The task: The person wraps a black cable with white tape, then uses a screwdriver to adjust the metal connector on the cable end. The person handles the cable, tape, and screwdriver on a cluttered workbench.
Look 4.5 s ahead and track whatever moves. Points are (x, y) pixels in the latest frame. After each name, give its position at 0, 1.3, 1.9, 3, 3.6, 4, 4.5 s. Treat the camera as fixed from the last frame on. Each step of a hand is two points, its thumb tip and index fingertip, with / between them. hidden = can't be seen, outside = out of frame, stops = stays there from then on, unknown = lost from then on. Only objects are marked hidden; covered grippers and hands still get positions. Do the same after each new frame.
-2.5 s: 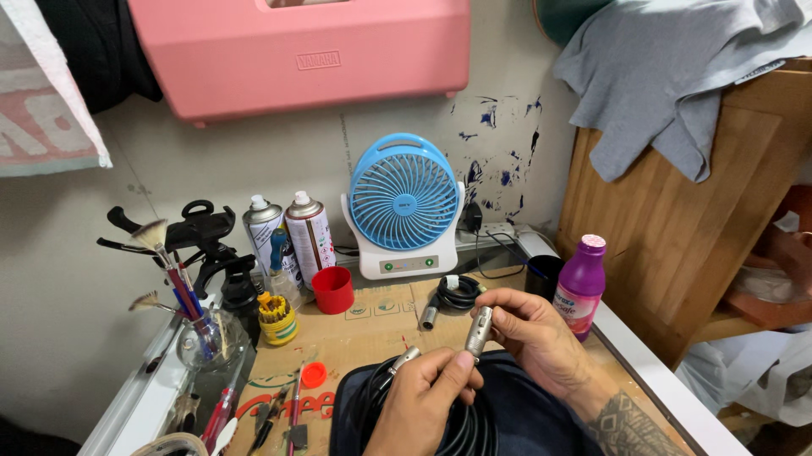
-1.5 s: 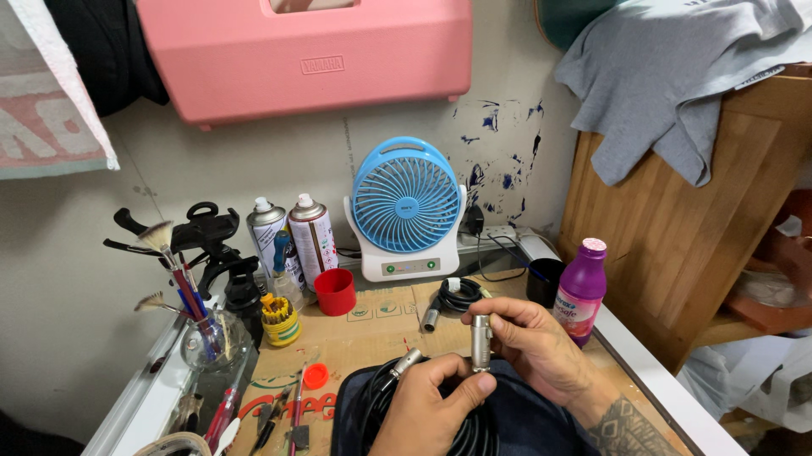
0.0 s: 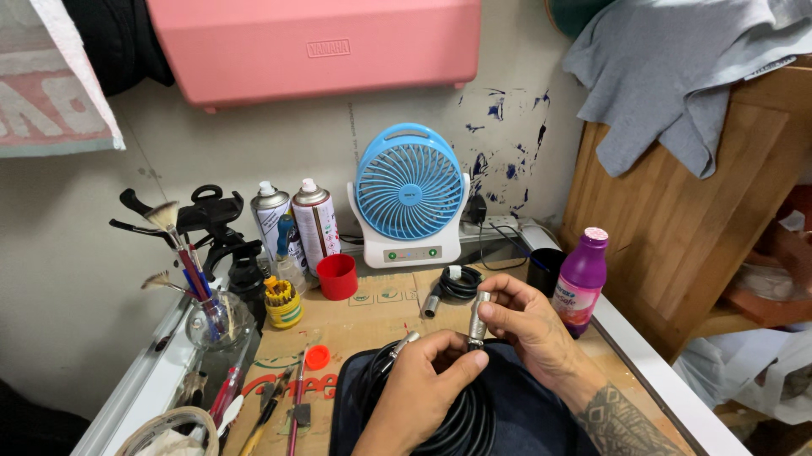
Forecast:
black cable with silver connectors: (477, 334) (467, 328) (463, 327) (451, 330) (452, 343) (446, 356) (432, 372)
left hand: (484, 359)/(479, 360) (480, 362)/(481, 355) (458, 338)/(470, 354) (222, 386)/(223, 389) (221, 391)/(227, 390) (373, 403)/(371, 382) (423, 419)/(402, 369)
right hand: (484, 308)/(482, 293) (485, 305)/(473, 286) (478, 307)/(460, 280) (463, 327)/(447, 279) (465, 330)/(444, 284) (455, 343)/(429, 298) (442, 357)/(420, 329)

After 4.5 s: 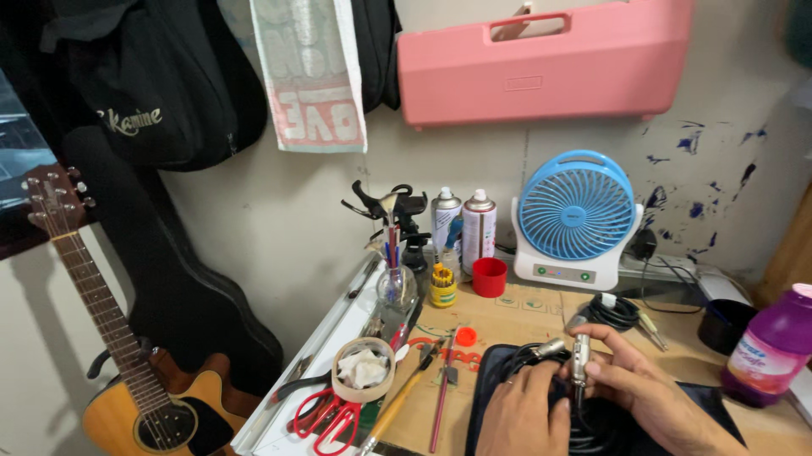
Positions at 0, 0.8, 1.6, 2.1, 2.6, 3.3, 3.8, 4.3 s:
black cable with silver connectors: (580, 374) (564, 370) (563, 363) (561, 361) (563, 373) (545, 373) (547, 374) (552, 375)
roll of masking tape with crumpled tape inside: (363, 369) (363, 369) (363, 369) (363, 369) (363, 369) (432, 367) (421, 377) (421, 377)
red-handled scissors: (334, 413) (334, 413) (334, 413) (334, 413) (334, 413) (334, 413) (374, 365) (361, 383)
left hand: (565, 408)/(553, 361) (564, 395)/(553, 375) (551, 389)/(546, 379) (547, 382)/(539, 377) (441, 352)/(430, 333) (439, 410)/(425, 342) (385, 369)/(376, 334) (351, 351)/(351, 353)
right hand: (592, 364)/(572, 335) (573, 371)/(560, 342) (577, 377)/(572, 347) (576, 378)/(568, 347) (572, 373)/(566, 349) (545, 377)/(539, 350) (552, 380)/(544, 352) (555, 367)/(549, 348)

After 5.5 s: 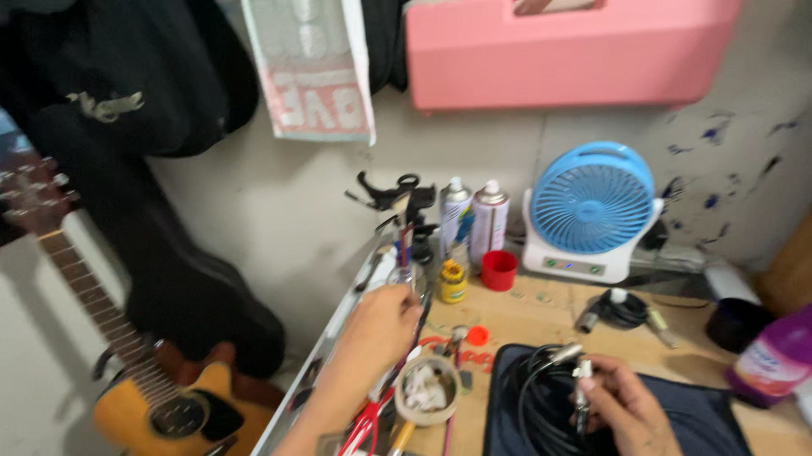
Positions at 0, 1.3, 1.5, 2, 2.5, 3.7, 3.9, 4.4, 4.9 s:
black cable with silver connectors: (581, 390) (580, 393) (580, 391) (580, 390) (580, 388) (592, 380) (592, 380) (599, 387) (606, 401)
blue-handled screwdriver: (463, 229) (466, 215) (465, 209) (495, 286) (494, 292) (545, 345) (544, 346) (525, 338) (555, 401)
small clear plastic bottle: (458, 257) (496, 306) (489, 308) (490, 295) (491, 284) (492, 292) stops
left hand: (416, 310)/(413, 305) (485, 212)/(468, 210) (482, 217)/(469, 219) (503, 292)/(485, 294) (503, 300)/(482, 285) (562, 345)/(558, 344) (560, 344)/(557, 347) (533, 331)/(535, 338) (548, 372)/(572, 380)
right hand: (588, 382)/(581, 362) (588, 381)/(579, 364) (587, 381)/(578, 365) (585, 379)/(576, 363) (587, 378)/(576, 362) (607, 370)/(594, 351) (607, 369)/(596, 350) (599, 378)/(589, 347) (605, 369)/(592, 378)

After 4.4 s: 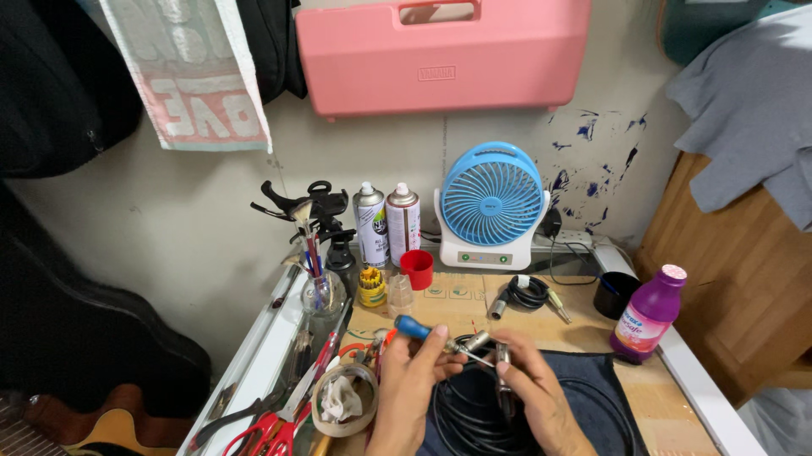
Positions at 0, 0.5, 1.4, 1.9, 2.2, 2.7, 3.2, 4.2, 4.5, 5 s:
black cable with silver connectors: (504, 374) (510, 385) (533, 366) (509, 374) (505, 382) (532, 394) (531, 387) (520, 386) (522, 379) (515, 374)
blue-handled screwdriver: (434, 338) (465, 395) (497, 365) (491, 366) (488, 367) (482, 368) (491, 363) (433, 337) (465, 348) (453, 344)
left hand: (440, 330)/(444, 336) (453, 369)/(477, 372) (477, 372)/(478, 354) (488, 336)/(482, 344) (502, 360)/(487, 366) (479, 378)/(472, 361) (491, 373)/(479, 363) (426, 324)/(433, 322) (469, 342)/(466, 335) (456, 337)/(457, 331)
right hand: (503, 365)/(494, 336) (508, 356)/(499, 365) (549, 336)/(530, 342) (486, 376)/(484, 351) (481, 384)/(483, 369) (519, 353)/(506, 348) (527, 352)/(508, 345) (530, 355)/(505, 326) (531, 348)/(506, 340) (527, 345)/(510, 339)

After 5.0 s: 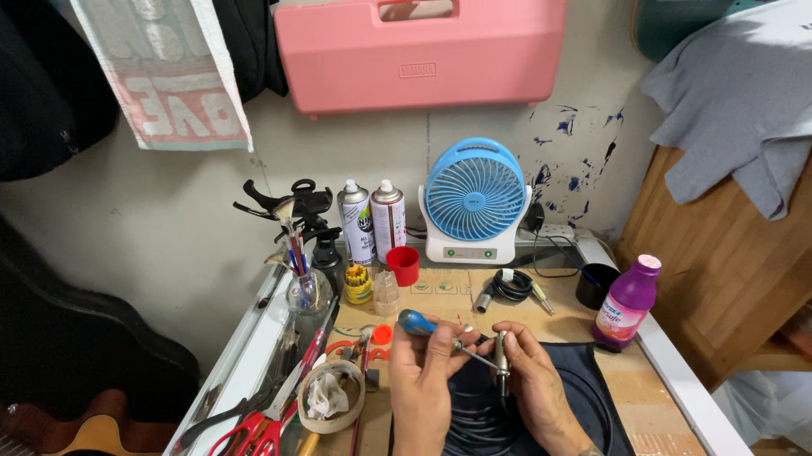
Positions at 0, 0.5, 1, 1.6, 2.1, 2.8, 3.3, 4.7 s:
blue-handled screwdriver: (438, 336) (448, 334) (447, 334) (445, 333) (452, 329) (449, 326) (449, 322) (442, 322)
left hand: (441, 328)/(442, 323) (456, 330)/(453, 323) (452, 327)/(449, 323) (448, 327)/(447, 323) (459, 325)/(451, 320) (464, 321)/(426, 280) (454, 322)/(420, 275) (442, 313)/(418, 278)

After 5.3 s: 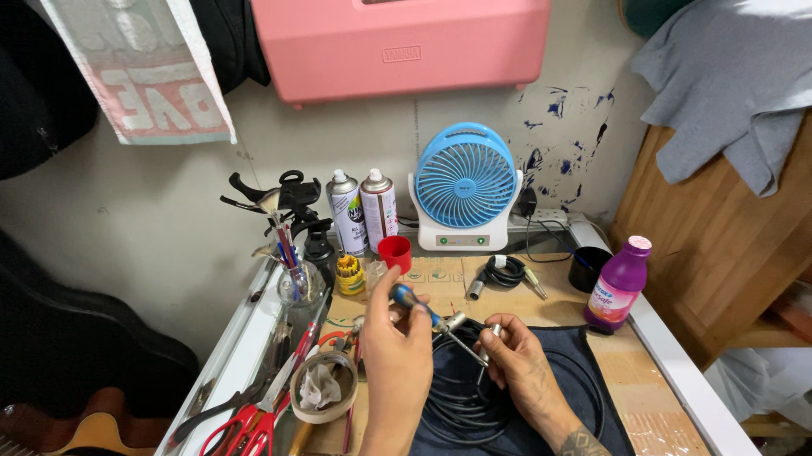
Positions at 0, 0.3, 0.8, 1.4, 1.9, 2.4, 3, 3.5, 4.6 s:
left hand: (424, 305)/(403, 268) (426, 302)/(407, 270) (421, 300)/(411, 271) (420, 295)/(413, 269) (424, 293)/(414, 268) (429, 300)/(410, 269) (447, 309)/(402, 272) (446, 310)/(406, 267) (413, 288)/(424, 313)

